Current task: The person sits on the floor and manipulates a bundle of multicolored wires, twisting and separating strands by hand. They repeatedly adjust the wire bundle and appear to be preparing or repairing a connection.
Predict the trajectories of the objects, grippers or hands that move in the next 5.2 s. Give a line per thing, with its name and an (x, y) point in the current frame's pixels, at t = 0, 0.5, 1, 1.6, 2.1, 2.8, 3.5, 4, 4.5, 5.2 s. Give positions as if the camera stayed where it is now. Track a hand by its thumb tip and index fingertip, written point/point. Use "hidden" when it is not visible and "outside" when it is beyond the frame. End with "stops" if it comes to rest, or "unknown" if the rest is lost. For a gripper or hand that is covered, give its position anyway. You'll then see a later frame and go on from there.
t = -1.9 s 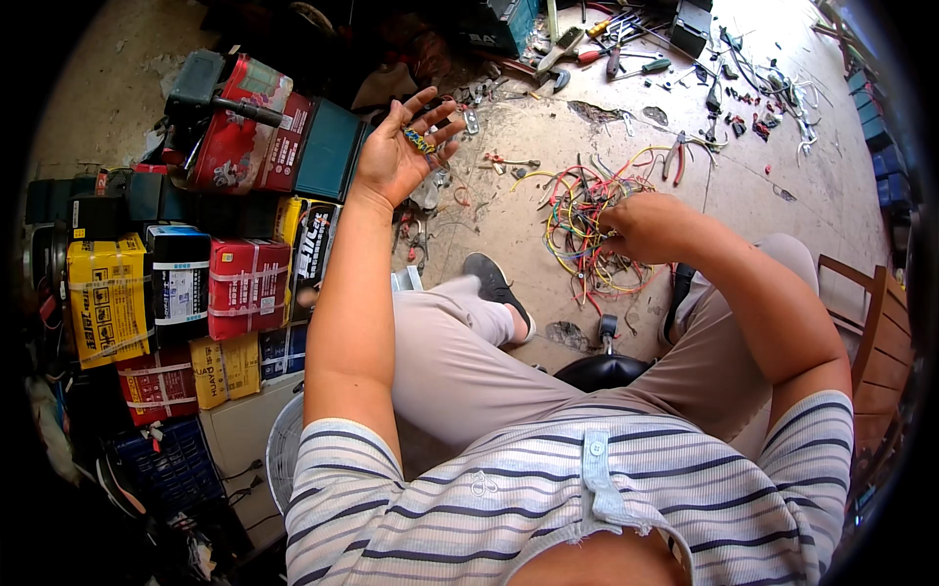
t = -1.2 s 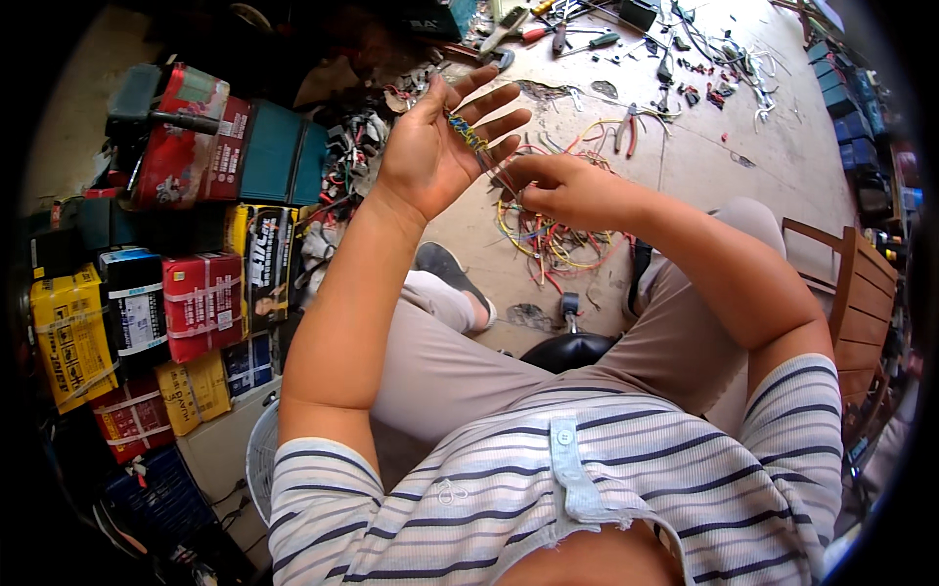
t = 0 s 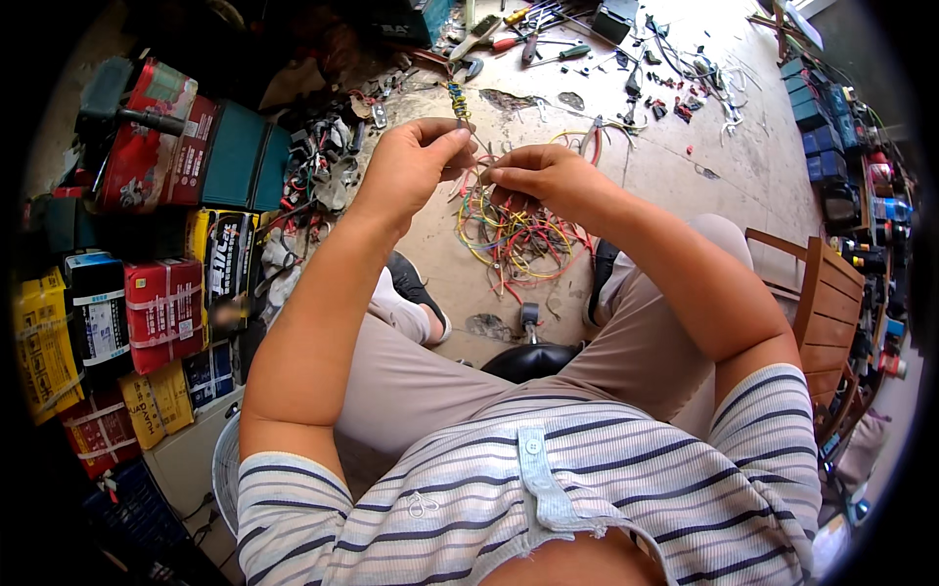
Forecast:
wire bundle wrapped in blue and yellow: (459, 107) (434, 101) (441, 105) (480, 109) (487, 113) (490, 118) (496, 121) (490, 118) stops
thin brown wire strand: (483, 149) (462, 131) (460, 132) (502, 104) hidden hidden hidden hidden hidden hidden
left hand: (464, 131)/(471, 133) (439, 123)/(444, 122) (444, 123)/(446, 122) (477, 143)/(481, 138) (482, 147)/(488, 142) (483, 138)/(493, 152) (488, 147)/(491, 152) (488, 148)/(492, 149) (481, 144)/(481, 141) (484, 148)/(483, 142)
right hand: (496, 173)/(487, 182) (501, 155)/(476, 141) (493, 153)/(480, 149) (496, 146)/(492, 152) (496, 144)/(495, 150) (490, 162)/(505, 169) (491, 178)/(507, 178) (490, 178)/(504, 176) (494, 156)/(503, 164) (493, 164)/(503, 166)

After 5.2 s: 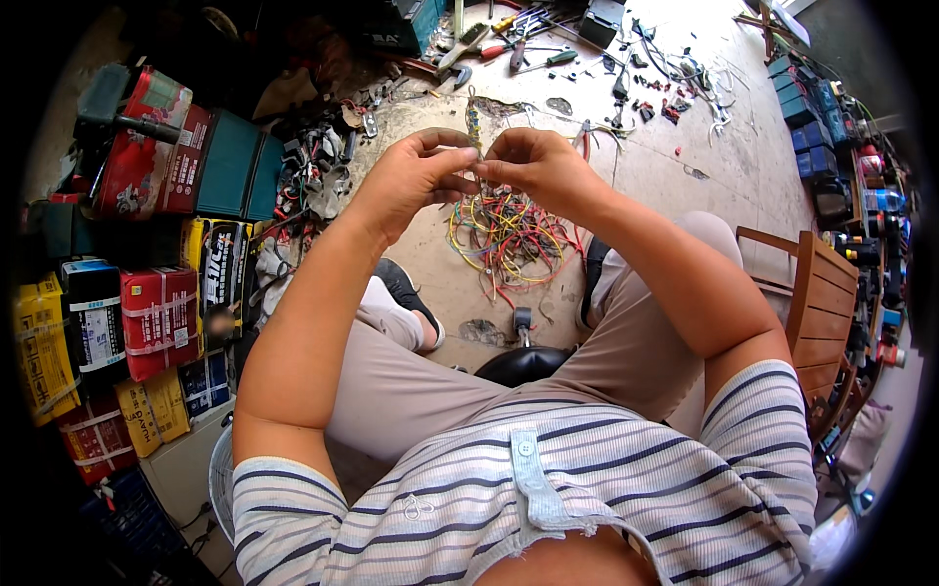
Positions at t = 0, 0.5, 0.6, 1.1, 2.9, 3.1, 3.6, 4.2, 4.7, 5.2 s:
wire bundle wrapped in blue and yellow: (472, 123) (474, 130) (473, 131) (446, 120) (457, 121) (458, 122) (451, 120) (460, 122) (449, 122) (441, 120)
left hand: (471, 152)/(470, 147) (478, 154)/(474, 158) (477, 154)/(473, 158) (449, 139)/(452, 143) (453, 136)/(461, 143) (455, 137)/(463, 145) (447, 134)/(457, 142) (454, 138)/(468, 144) (455, 138)/(459, 142) (449, 136)/(453, 140)
right hand: (481, 168)/(490, 170) (479, 180)/(489, 179) (480, 181)/(490, 179) (481, 188)/(471, 166) (482, 161)/(490, 183) (483, 162)/(494, 185) (474, 156)/(482, 179) (480, 151)/(495, 180) (482, 147)/(492, 169) (482, 145)/(485, 154)

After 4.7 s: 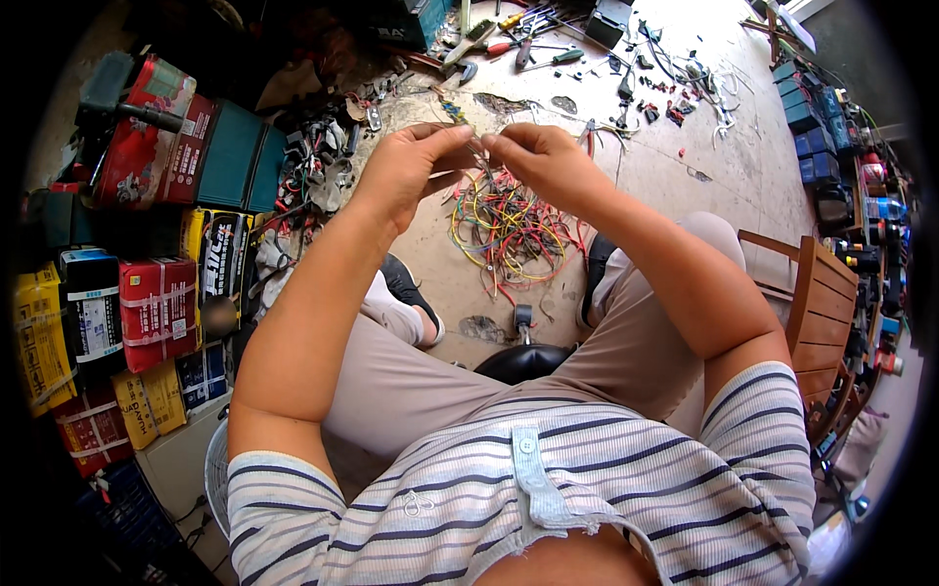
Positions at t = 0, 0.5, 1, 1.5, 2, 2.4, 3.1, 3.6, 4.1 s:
wire bundle wrapped in blue and yellow: (456, 116) (448, 113) (463, 123) (432, 111) (441, 126) (466, 156) (448, 154) (480, 173) (493, 158)
short dark wire strand: hidden hidden hidden hidden hidden hidden (518, 220) (503, 188) (517, 138)
left hand: (462, 132)/(466, 137) (457, 130)/(460, 134) (481, 137)/(480, 148) (449, 122)/(455, 126) (448, 139)/(440, 135) (435, 188)/(442, 176) (437, 185)/(426, 183) (473, 195)/(457, 192) (522, 196)/(487, 183)
right hand: (489, 142)/(498, 164) (489, 140)/(492, 150) (483, 163)/(490, 177) (524, 222)/(525, 202) (534, 248)/(531, 229) (524, 240)/(520, 214) (515, 227)/(518, 220) (511, 194)/(510, 199) (537, 133)/(532, 137)

